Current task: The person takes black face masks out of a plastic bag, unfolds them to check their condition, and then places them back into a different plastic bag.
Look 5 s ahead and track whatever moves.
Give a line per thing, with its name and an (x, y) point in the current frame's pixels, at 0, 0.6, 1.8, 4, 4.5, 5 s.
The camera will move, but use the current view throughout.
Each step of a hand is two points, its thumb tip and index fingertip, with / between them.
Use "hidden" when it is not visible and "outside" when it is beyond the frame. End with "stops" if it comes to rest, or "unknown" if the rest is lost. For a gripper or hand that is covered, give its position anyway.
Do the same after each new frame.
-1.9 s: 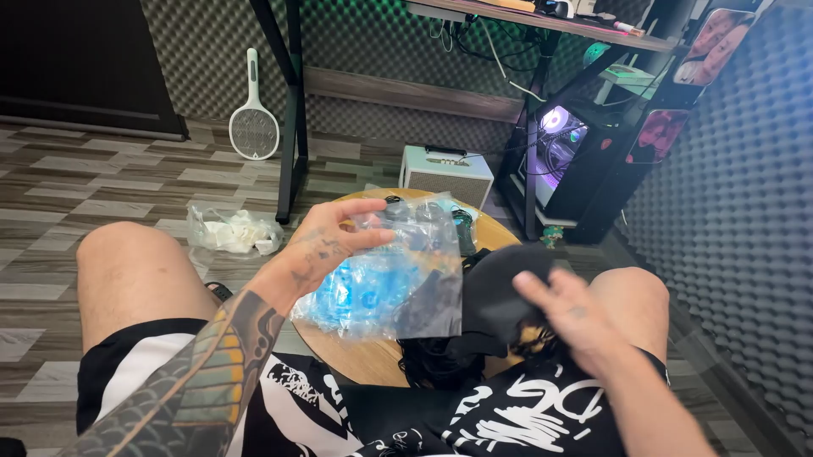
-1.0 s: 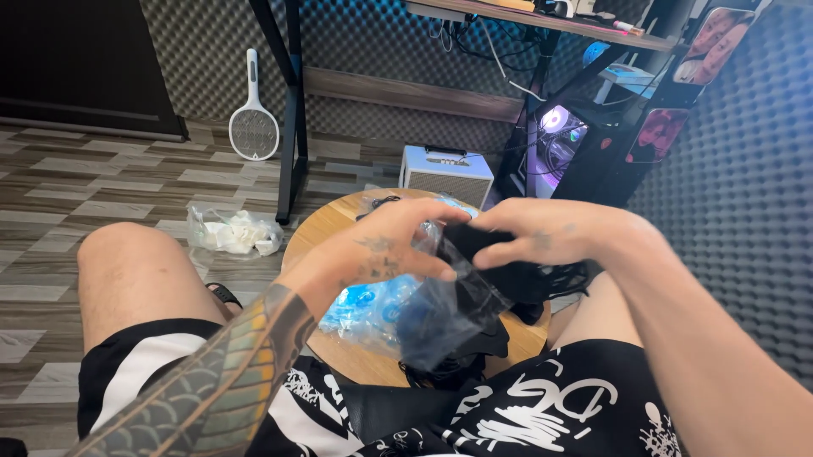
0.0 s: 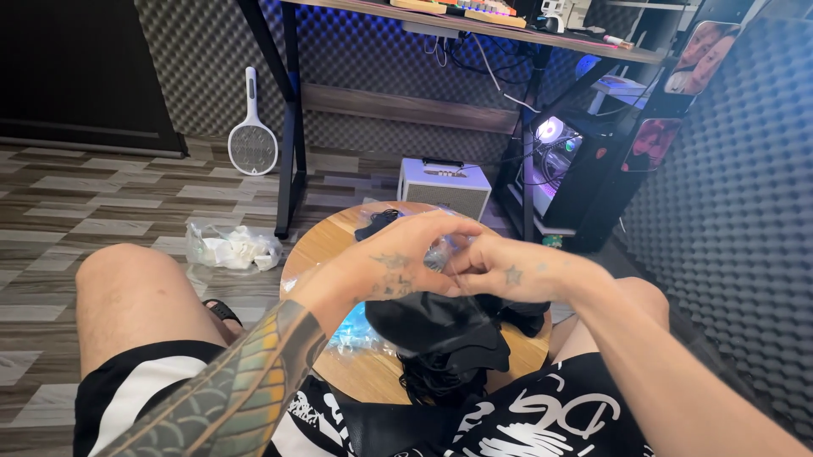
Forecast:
clear plastic bag: (432, 302) (435, 296) (462, 266) (433, 237) stops
stack of black face masks: (434, 311) (435, 309) (462, 275) (431, 238) stops
left hand: (460, 294)/(487, 229) (462, 291)/(508, 208) (435, 260)/(430, 253) (359, 291)/(349, 293) (359, 295)/(351, 295) (359, 303)/(357, 306)
right hand: (450, 286)/(441, 300) (454, 280)/(441, 291) (580, 246)/(555, 246) unknown

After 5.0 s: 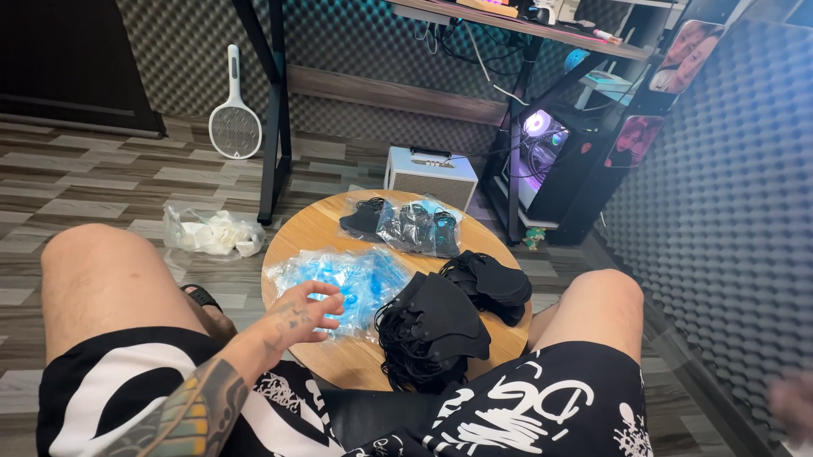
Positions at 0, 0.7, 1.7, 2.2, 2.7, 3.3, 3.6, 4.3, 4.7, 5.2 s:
black face mask: (447, 316) (447, 316) (451, 304) (418, 303) (373, 303) (374, 308) (368, 307) (366, 298) hidden hidden
black face mask: hidden hidden hidden hidden (439, 311) (442, 314) (443, 315) (432, 324) (396, 315) (395, 314)
left hand: (343, 293)/(341, 296) (346, 323)/(344, 316) (356, 319)/(354, 309) (404, 280)/(404, 281) (355, 291)/(369, 297) (353, 297)/(371, 306) (349, 296)/(365, 299) (350, 288)/(352, 288) (386, 300)/(395, 301) (381, 293)/(402, 300)
right hand: (767, 389)/(778, 361) (455, 307)/(477, 283) (469, 283)/(471, 280) (438, 272)/(434, 271) (451, 324)/(472, 305) (462, 320)/(479, 310) (473, 304)/(478, 299) (440, 289)/(440, 282) (398, 282)/(403, 286) (405, 290)/(410, 290)

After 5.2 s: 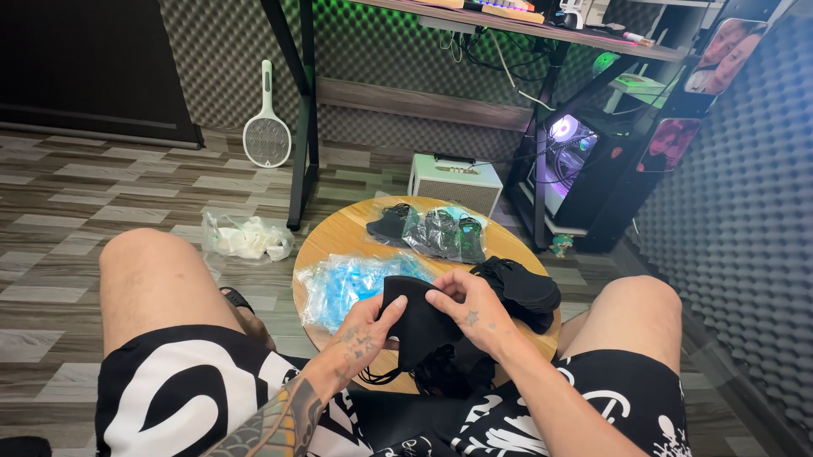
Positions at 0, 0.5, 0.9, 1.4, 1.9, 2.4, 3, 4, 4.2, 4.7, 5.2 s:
black face mask: (418, 317) (388, 302) (390, 304) (392, 305) (393, 305) (391, 305) hidden hidden hidden hidden hidden
black face mask: hidden (462, 322) (462, 322) (462, 322) (462, 319) (471, 315) (424, 317) (423, 317) (425, 318) (425, 317) (399, 302)
left hand: (405, 296)/(425, 303) (373, 286)/(376, 291) (372, 289)/(384, 294) (372, 290)/(387, 295) (373, 291)/(388, 294) (373, 290)/(388, 294) (406, 295)/(423, 306) (397, 276)/(412, 266) (391, 273)/(406, 269) (409, 286)/(413, 289) (389, 297)/(402, 302)
right hand: (428, 293)/(432, 294) (490, 322)/(501, 310) (491, 329)/(502, 322) (504, 323)/(502, 319) (484, 321)/(497, 317) (502, 298)/(501, 299) (452, 295)/(457, 300) (448, 300)/(443, 309) (448, 304)/(441, 305) (449, 301)/(444, 312) (472, 303)/(475, 304)

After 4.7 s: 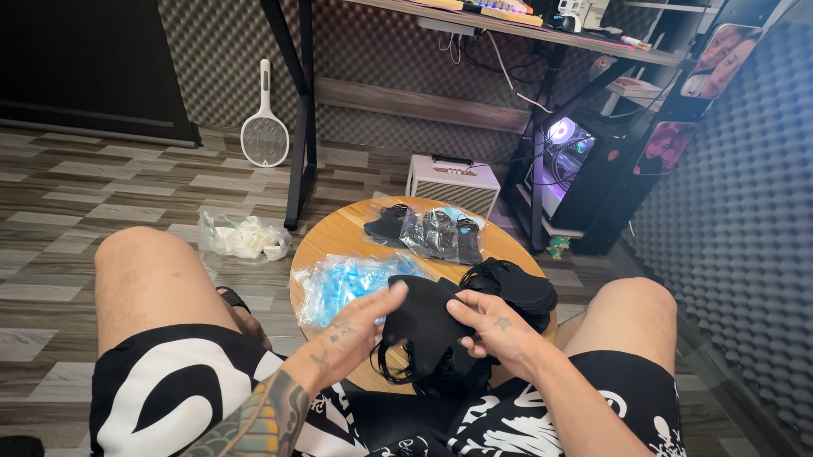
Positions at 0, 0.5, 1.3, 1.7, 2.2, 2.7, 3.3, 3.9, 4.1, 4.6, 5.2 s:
black face mask: (420, 319) (394, 303) (386, 299) (388, 299) (377, 289) hidden hidden hidden hidden hidden hidden
black face mask: hidden (456, 325) (462, 323) (473, 314) (433, 303) (415, 313) (415, 317) (414, 317) (419, 319) (419, 324) (413, 313)
left hand: (404, 287)/(409, 290) (385, 298)/(397, 303) (375, 294)/(387, 297) (375, 294)/(387, 297) (390, 298)/(402, 301) (409, 304)/(415, 317) (409, 314)/(412, 327) (404, 296)/(420, 303) (394, 278)/(414, 274) (387, 276)/(402, 280) (406, 311)/(416, 317)
right hand: (445, 302)/(440, 313) (468, 304)/(470, 306) (489, 319)/(495, 317) (498, 300)/(495, 301) (456, 275)/(450, 281) (437, 294)/(443, 291) (433, 295)/(440, 287) (438, 289)/(433, 288) (444, 293)/(435, 297) (441, 302)/(428, 308) (455, 290)/(443, 291)

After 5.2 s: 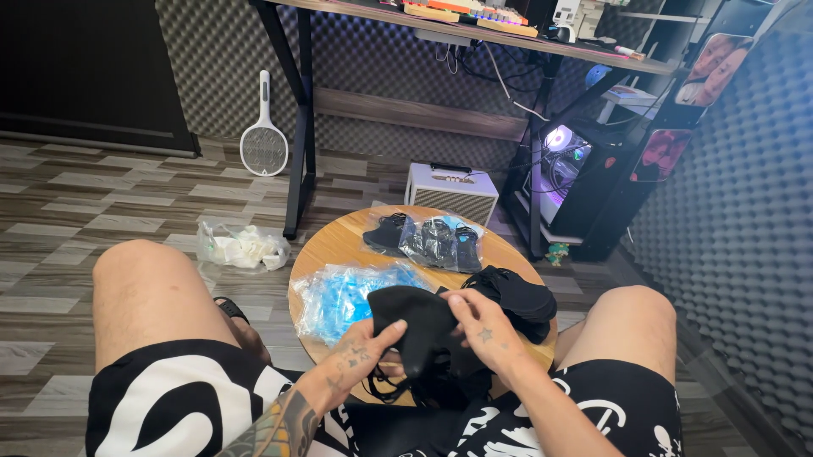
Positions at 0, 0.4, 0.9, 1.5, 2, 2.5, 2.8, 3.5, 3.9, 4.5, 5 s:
black face mask: (413, 322) (393, 311) (387, 307) hidden hidden hidden hidden hidden hidden hidden hidden
black face mask: hidden (458, 332) (460, 330) (426, 324) (418, 323) (419, 327) (419, 326) (404, 316) (396, 310) (393, 308) hidden
black face mask: hidden hidden hidden hidden hidden hidden hidden hidden (459, 333) (463, 331) (433, 325)
left hand: (405, 320)/(415, 327) (386, 309)/(394, 312) (378, 306)/(385, 305) (404, 325)/(413, 324) (412, 311)/(420, 330) (407, 302)/(421, 312) (383, 282)/(402, 277) (396, 313)/(407, 320) (386, 307)/(396, 316) (385, 306)/(394, 315) (398, 306)/(411, 311)
right hand: (454, 299)/(443, 300) (471, 343)/(489, 327) (495, 322)/(499, 321) (441, 295)/(446, 300) (441, 300)/(448, 301) (443, 301)/(439, 304) (442, 303)/(436, 303) (469, 308)/(463, 313) (476, 342)/(491, 327) (492, 312)/(491, 312) (444, 288)/(440, 296)

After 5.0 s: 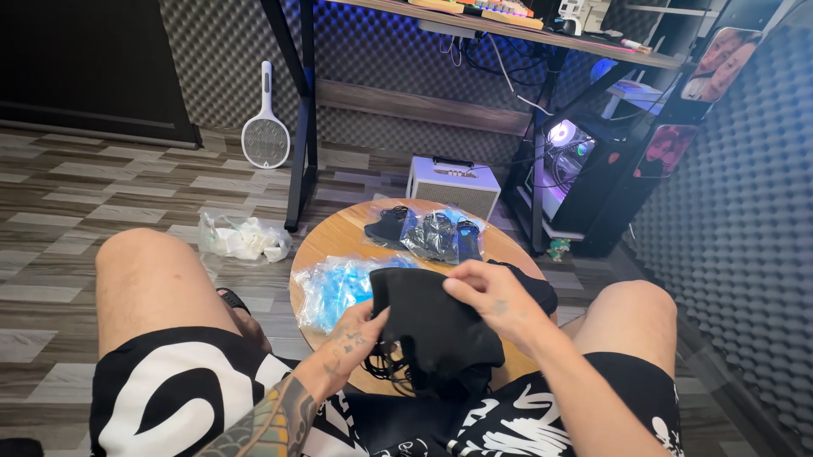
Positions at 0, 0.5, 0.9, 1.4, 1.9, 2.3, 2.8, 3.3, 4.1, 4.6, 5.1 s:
black face mask: (434, 317) (423, 315) (423, 313) (421, 316) (419, 316) (397, 304) (395, 305) (397, 306) (384, 298) hidden hidden
black face mask: hidden hidden hidden hidden hidden (455, 327) (455, 327) (454, 330) (476, 310) (420, 316) (421, 319)
left hand: (400, 298)/(413, 303) (406, 315)/(422, 315) (405, 294)/(421, 307) (379, 269)/(396, 261) (414, 297)/(427, 307) (394, 299)/(400, 308) (393, 299)/(401, 309) (393, 300)/(399, 310) (384, 292)/(378, 302) (409, 316)/(422, 313) (413, 323)/(426, 322)
right hand: (446, 281)/(442, 289) (435, 287)/(432, 281) (436, 284)/(441, 291) (441, 290)/(444, 310) (444, 286)/(434, 298) (470, 303)/(480, 298) (479, 331)/(488, 319) (463, 337)/(483, 324) (504, 287)/(508, 283) (437, 286)/(443, 290) (438, 295)/(434, 288)

